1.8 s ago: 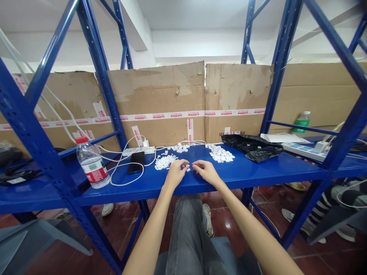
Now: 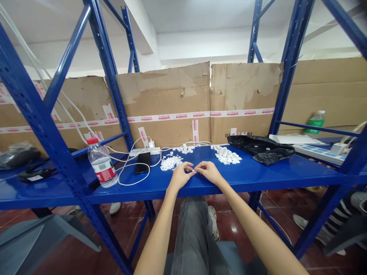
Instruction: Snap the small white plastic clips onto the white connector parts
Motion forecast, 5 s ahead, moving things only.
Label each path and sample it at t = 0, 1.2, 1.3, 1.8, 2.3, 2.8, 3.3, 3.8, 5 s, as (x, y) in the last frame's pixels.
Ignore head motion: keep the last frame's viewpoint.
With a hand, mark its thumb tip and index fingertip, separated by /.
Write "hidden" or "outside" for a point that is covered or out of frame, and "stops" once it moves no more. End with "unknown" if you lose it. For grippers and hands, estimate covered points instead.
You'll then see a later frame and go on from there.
left hand: (193, 173)/(194, 166) (193, 173)/(195, 170) (193, 173)/(194, 170) (192, 173)/(194, 165) (192, 172)/(195, 169) (192, 172)/(195, 169) (191, 173)/(195, 170) (194, 171)/(194, 162) (181, 168)/(183, 160)
right hand: (193, 167)/(195, 169) (193, 167)/(195, 169) (193, 167)/(195, 169) (196, 164)/(196, 166) (195, 164)/(196, 166) (195, 164)/(196, 166) (195, 164)/(197, 166) (197, 167)/(197, 161) (196, 173)/(193, 154)

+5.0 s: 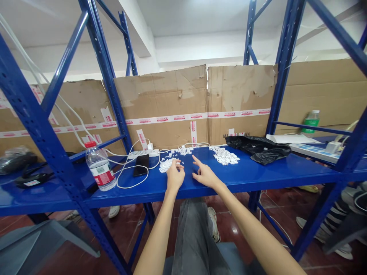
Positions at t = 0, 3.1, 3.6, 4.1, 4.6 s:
right hand: (194, 175)/(191, 155) (175, 139)/(172, 141) unknown

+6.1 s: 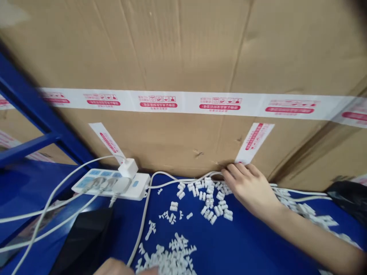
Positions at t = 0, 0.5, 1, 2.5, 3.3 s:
right hand: (231, 176)/(229, 178) (229, 173)/(223, 176) (228, 174)/(218, 173) (201, 188)/(202, 191) (242, 175)/(236, 175)

